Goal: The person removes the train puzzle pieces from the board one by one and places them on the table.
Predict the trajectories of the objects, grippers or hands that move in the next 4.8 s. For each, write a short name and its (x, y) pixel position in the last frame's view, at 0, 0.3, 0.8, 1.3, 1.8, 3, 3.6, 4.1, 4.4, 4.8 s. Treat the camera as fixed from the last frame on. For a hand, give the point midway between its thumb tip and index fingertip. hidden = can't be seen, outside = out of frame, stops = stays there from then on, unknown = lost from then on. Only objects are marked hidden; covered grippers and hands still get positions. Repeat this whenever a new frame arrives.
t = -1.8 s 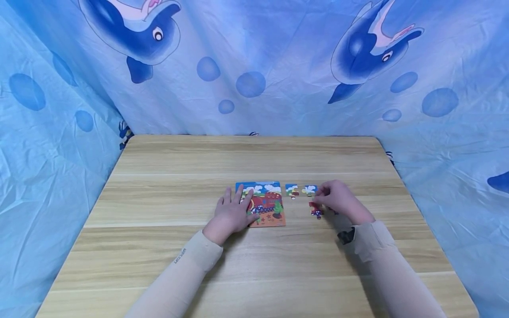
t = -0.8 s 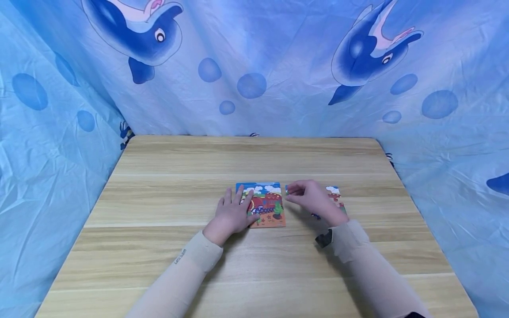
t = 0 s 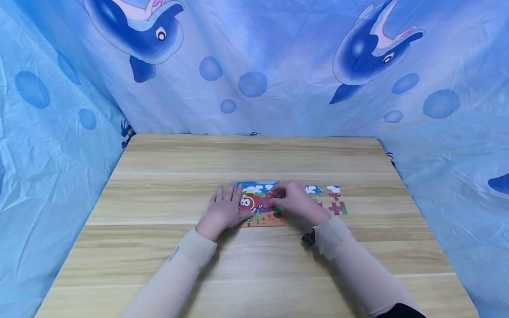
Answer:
train face puzzle piece: (247, 203) (247, 203) (246, 203) (246, 202) (247, 198) (295, 204) stops
right hand: (264, 199) (252, 202) (244, 204) (246, 202) (247, 196) (296, 202) (294, 204) stops

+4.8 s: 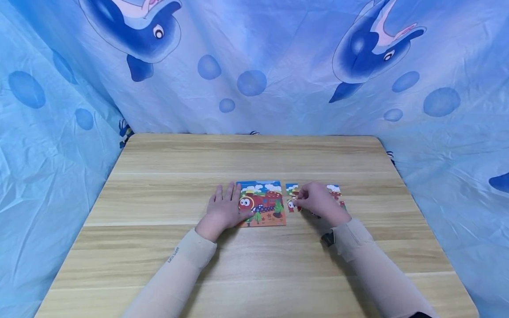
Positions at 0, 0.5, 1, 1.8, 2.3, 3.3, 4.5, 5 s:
orange corner puzzle piece with rock and cactus: (278, 217) (278, 217) (276, 218) (277, 216) (277, 214) (318, 220) (346, 226) (347, 226)
right hand: (292, 205) (270, 216) (269, 216) (268, 216) (271, 210) (317, 214) (345, 223) (345, 222)

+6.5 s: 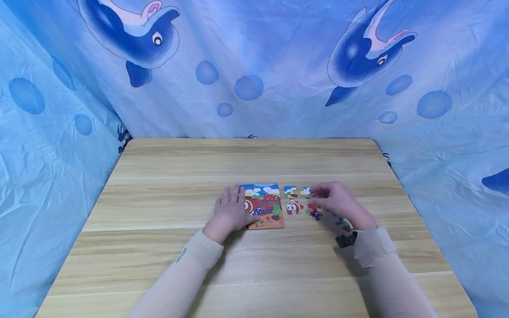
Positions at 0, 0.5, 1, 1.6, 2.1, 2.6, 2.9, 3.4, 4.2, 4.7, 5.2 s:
orange edge puzzle piece with cactus and wheels: (262, 222) (262, 222) (262, 222) (262, 222) (258, 221) (258, 222) (256, 220) (258, 220) (300, 218) (316, 227) (317, 228)
right hand: (306, 198) (288, 201) (269, 212) (259, 217) (256, 220) (256, 221) (257, 219) (259, 218) (302, 217) (318, 224) (319, 229)

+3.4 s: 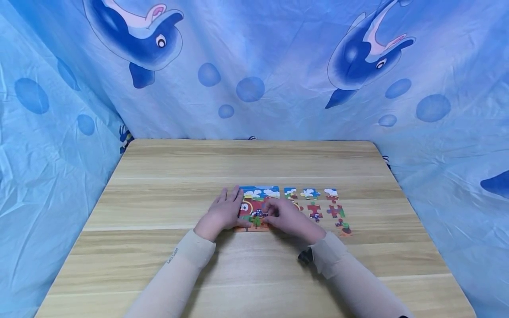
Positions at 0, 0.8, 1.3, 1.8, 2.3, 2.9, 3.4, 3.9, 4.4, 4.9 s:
orange edge puzzle piece with cactus and wheels: (258, 220) (300, 219) (316, 228) stops
right hand: (259, 218) (302, 218) (318, 225) (319, 230) (320, 228) (320, 227) (314, 212) (303, 198) (292, 196) (281, 194)

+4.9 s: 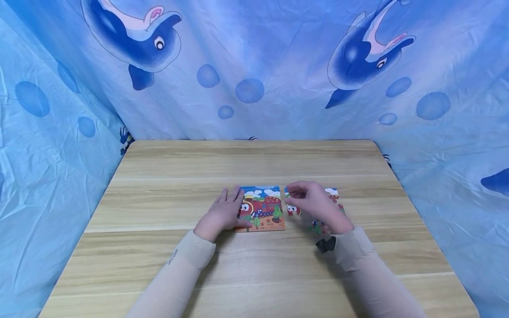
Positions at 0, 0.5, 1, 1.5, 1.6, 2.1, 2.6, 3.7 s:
orange corner puzzle piece with green plant: (243, 225) (243, 225) (243, 225) (243, 224) (244, 223) (244, 221) (248, 220) (296, 228)
right hand: (282, 196) (268, 203) (254, 214) (242, 223) (241, 223) (242, 221) (248, 216) (294, 225)

